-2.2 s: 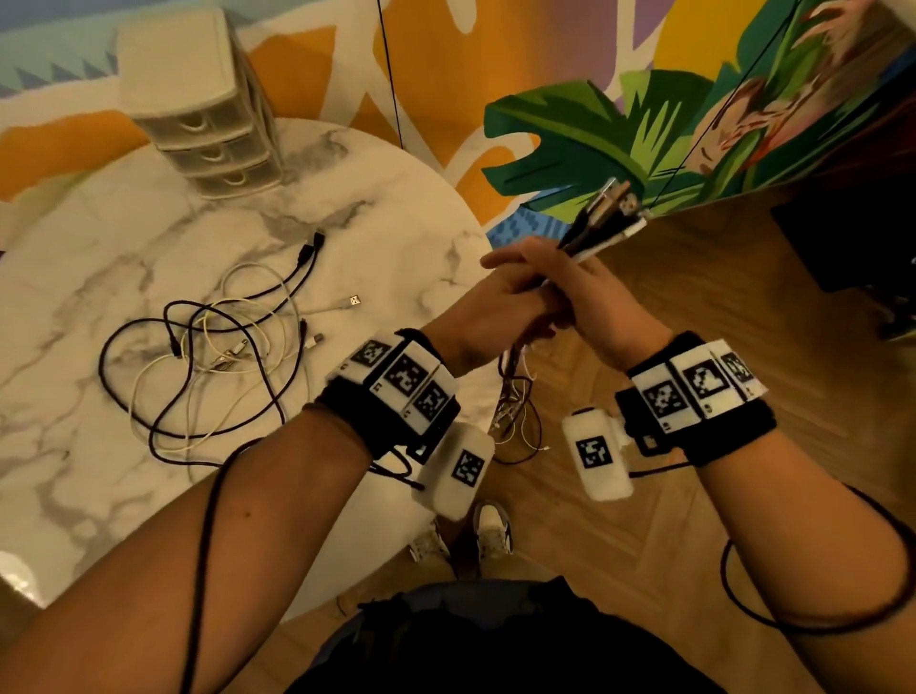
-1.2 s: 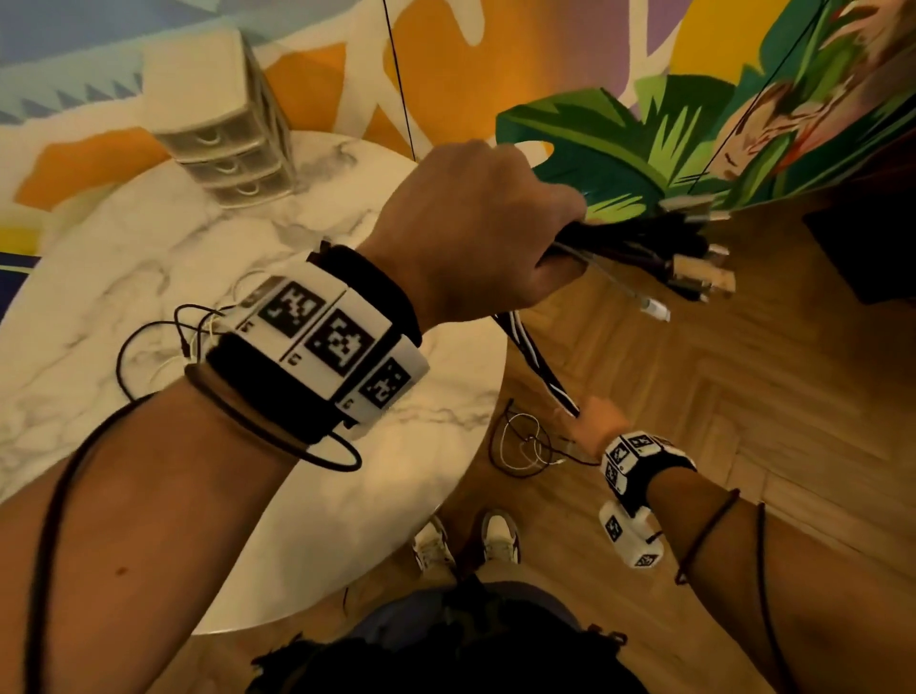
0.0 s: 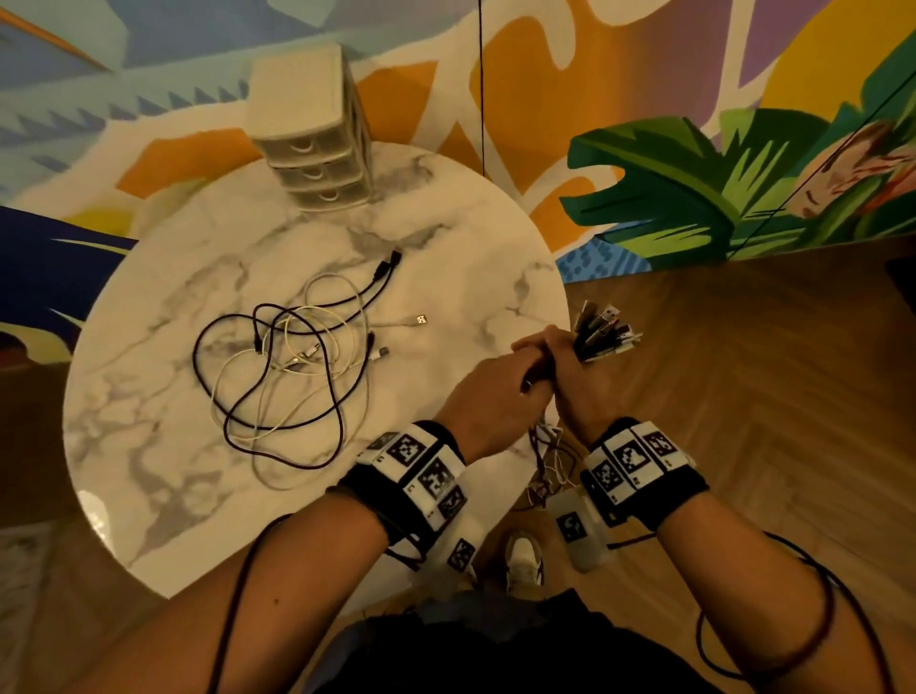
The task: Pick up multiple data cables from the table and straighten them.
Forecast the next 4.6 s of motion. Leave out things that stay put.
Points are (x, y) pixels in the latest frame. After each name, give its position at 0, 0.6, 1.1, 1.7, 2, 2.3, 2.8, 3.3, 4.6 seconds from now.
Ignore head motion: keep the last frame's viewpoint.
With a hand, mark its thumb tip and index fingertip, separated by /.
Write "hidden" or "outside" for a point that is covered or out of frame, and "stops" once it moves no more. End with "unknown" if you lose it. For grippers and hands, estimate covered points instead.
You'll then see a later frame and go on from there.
bundle of black and white cables: (580, 358) (566, 358) (512, 357) (485, 356) (517, 341) (565, 342) (551, 336) (469, 382) (474, 334)
white USB cable: (286, 393) (271, 372) (262, 368) (260, 404) (339, 422) (360, 385) (375, 449) (419, 469) (407, 389)
left hand: (547, 376)/(557, 363) (379, 356)/(384, 346) (430, 359)/(433, 364) (457, 331)/(468, 331) (455, 442)/(453, 435) (307, 391)/(307, 393) (360, 359)/(356, 367) (429, 402)/(430, 401) (429, 393)/(425, 395)
right hand: (550, 329)/(521, 352) (540, 338)/(520, 375) (474, 354)/(446, 363) (446, 355)/(437, 374) (469, 323)/(471, 376) (535, 294)/(544, 356) (501, 303)/(494, 368) (430, 393)/(440, 431) (441, 338)/(421, 365)

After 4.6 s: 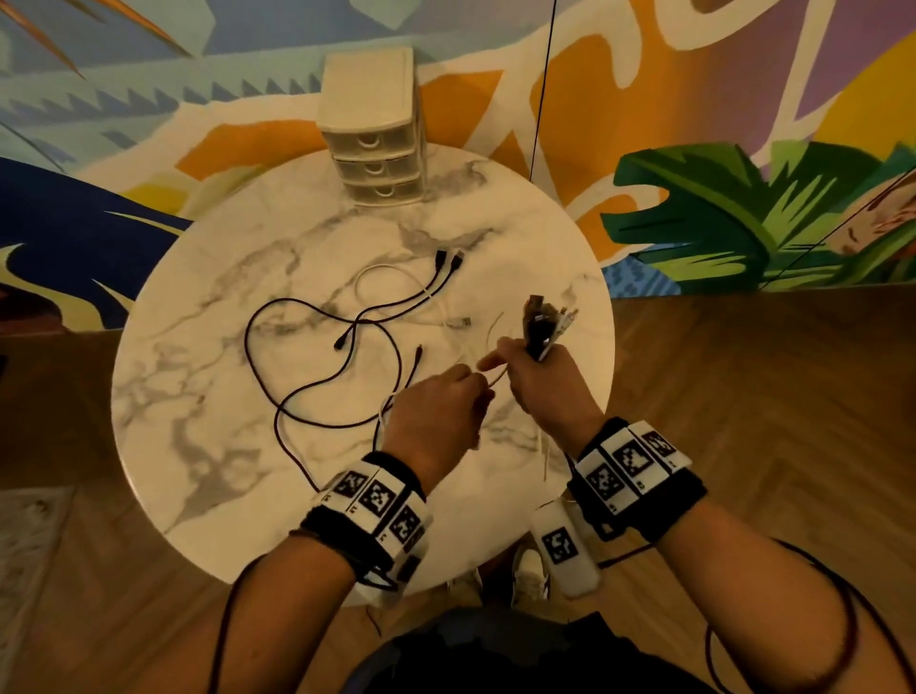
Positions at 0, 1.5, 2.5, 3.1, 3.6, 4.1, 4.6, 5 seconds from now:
bundle of black and white cables: (540, 335) (647, 343) (769, 369) outside outside outside outside (897, 370)
white USB cable: (494, 379) (521, 375) (612, 308) (750, 417) (845, 427) (810, 541) hidden hidden
left hand: (487, 389)/(479, 391) (399, 398)/(392, 401) (476, 285)/(478, 327) (652, 477)/(633, 465) (816, 439)/(789, 450) (735, 467)/(761, 431) outside outside
right hand: (505, 337)/(485, 360) (618, 322)/(604, 349) (777, 323)/(744, 346) outside outside/(895, 426) outside outside (773, 447)/(783, 476)

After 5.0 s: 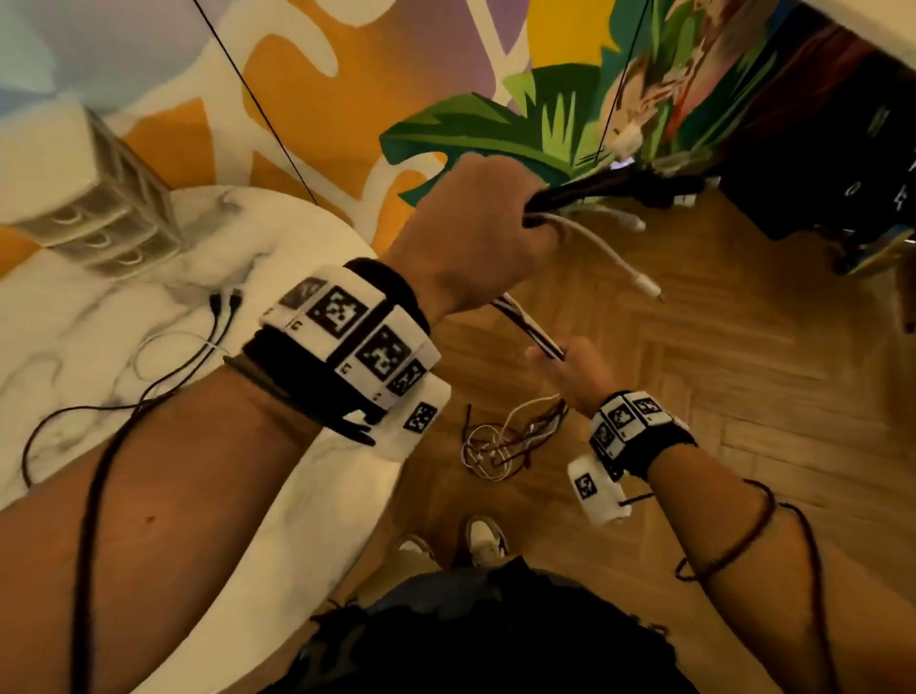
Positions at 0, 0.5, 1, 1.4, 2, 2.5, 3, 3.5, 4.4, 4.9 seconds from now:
bundle of black and white cables: (530, 258) (535, 271) (555, 240) (456, 161) (458, 190) (463, 244) (420, 193) (500, 270) (358, 320) (373, 390)
left hand: (565, 206)/(528, 241) (515, 245)/(476, 280) (585, 228)/(564, 255) (452, 74)/(445, 77) (450, 147)/(449, 148) (465, 245)/(455, 262) (448, 159)/(447, 208) (508, 313)/(515, 266) (353, 251)/(355, 230) (364, 320)/(361, 333)
right hand: (528, 354)/(539, 376) (550, 336)/(568, 358) (511, 286)/(516, 295) (530, 386)/(536, 402) (511, 412)/(522, 412) (442, 306)/(440, 308) (533, 382)/(534, 383) (442, 268)/(419, 293) (307, 315)/(316, 345) (373, 392)/(377, 392)

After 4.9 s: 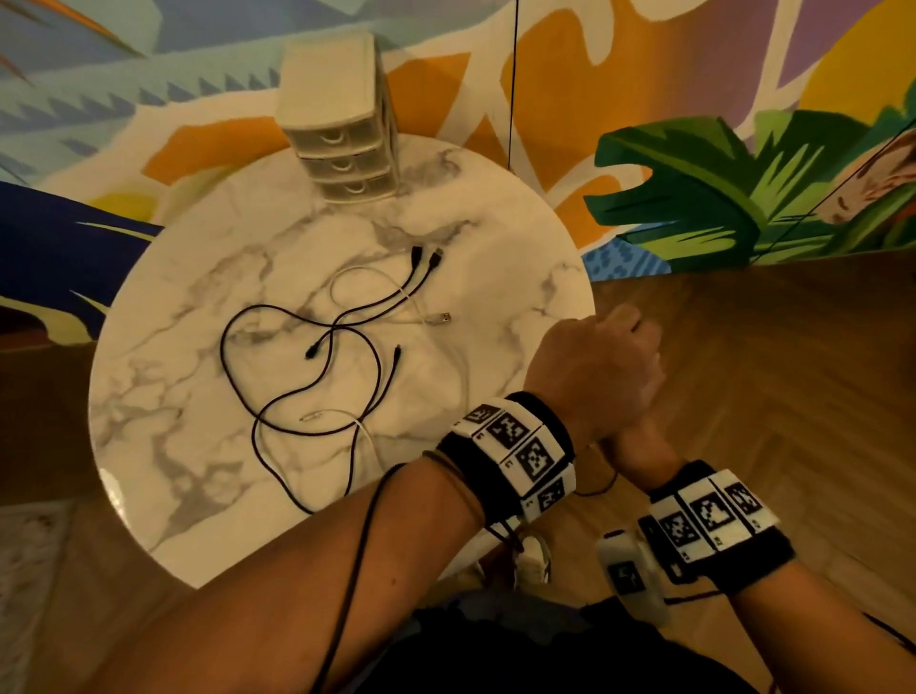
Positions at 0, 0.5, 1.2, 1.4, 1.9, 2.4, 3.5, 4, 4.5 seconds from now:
bundle of black and white cables: (601, 415) (578, 382) (530, 395) (560, 373) (509, 430) (552, 302) (560, 347) (575, 365) (681, 366)
thin white USB cable: (444, 343) (444, 343) (470, 392) (498, 453) (433, 402) (490, 386) (525, 419) (520, 428) (481, 402)
left hand: (652, 354)/(630, 360) (611, 371)/(592, 334) (502, 462)/(497, 455) (461, 485)/(458, 488) (406, 268)/(434, 285) (452, 436)/(442, 433) (531, 320)/(527, 336) (537, 338)/(552, 329) (336, 427)/(332, 434)
right hand: (585, 412)/(579, 410) (528, 394)/(539, 414) (495, 403)/(502, 436) (519, 364)/(534, 401) (481, 445)/(472, 466) (528, 268)/(507, 298) (518, 345)/(510, 379) (529, 348)/(513, 391) (690, 301)/(689, 348)

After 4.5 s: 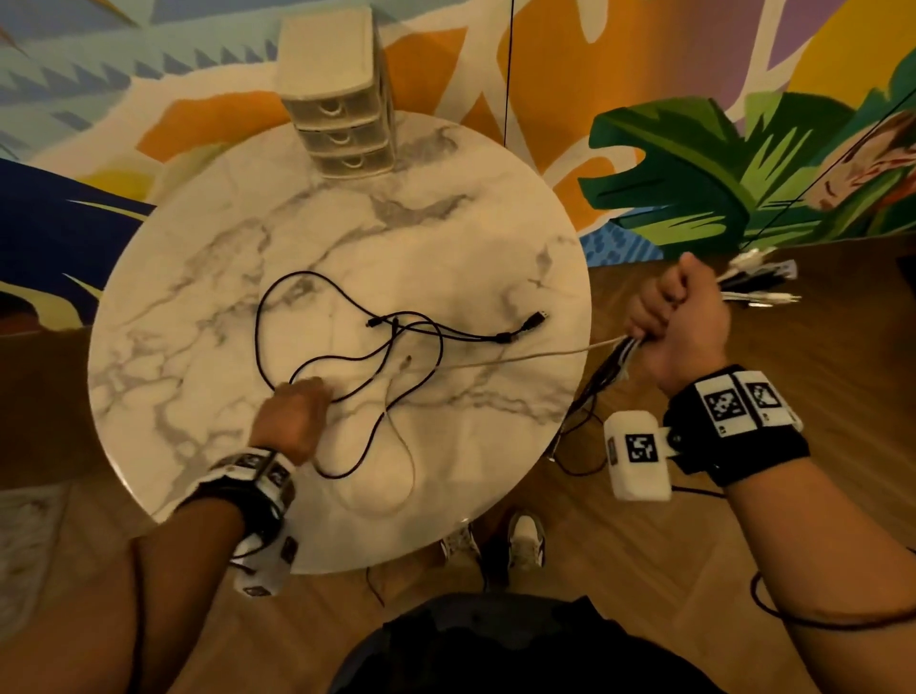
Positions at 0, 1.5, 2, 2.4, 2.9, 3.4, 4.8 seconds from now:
bundle of black and white cables: (673, 318) (847, 378) (857, 394) (861, 356) (810, 258) (764, 253) (734, 163)
thin white USB cable: (479, 363) (662, 399) (725, 350) hidden hidden hidden hidden
left hand: (337, 390)/(333, 399) (568, 451)/(554, 475) (674, 397)/(656, 403) (858, 405)/(859, 372) (897, 241)/(882, 271) (861, 207)/(783, 228) (893, 91)/(857, 106)
right hand: (681, 256)/(680, 298) (869, 309)/(795, 355) (882, 324)/(784, 345) (862, 290)/(799, 302) (684, 354)/(721, 383) (705, 364)/(721, 379) (664, 413)/(678, 431)

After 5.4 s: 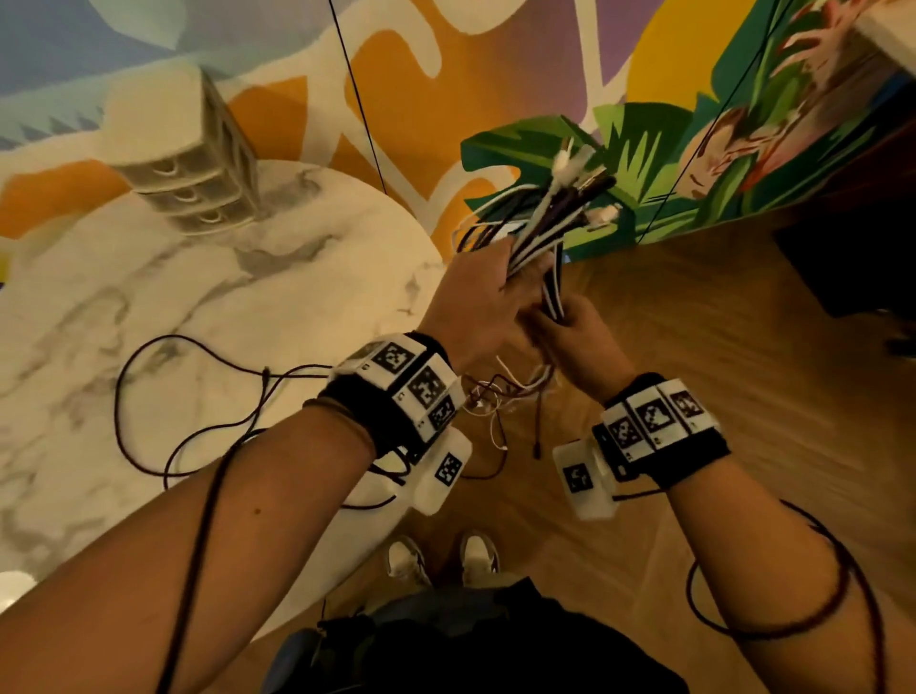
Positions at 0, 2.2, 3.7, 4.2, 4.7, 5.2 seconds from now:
bundle of black and white cables: (541, 265) hidden (485, 363) (402, 348) (414, 310) (427, 340)
black data cable: (215, 436) (215, 436) (331, 385) (371, 377) (359, 350) (344, 362)
left hand: (552, 250)/(535, 269) (486, 370)/(476, 377) (242, 394)/(243, 404) (350, 375)/(341, 385) (304, 340)/(294, 356) (267, 369)/(248, 405)
right hand: (522, 309)/(528, 329) (444, 424)/(442, 405) (462, 352)/(452, 371) (379, 337)/(380, 368) (373, 295)/(375, 311) (414, 336)/(426, 362)

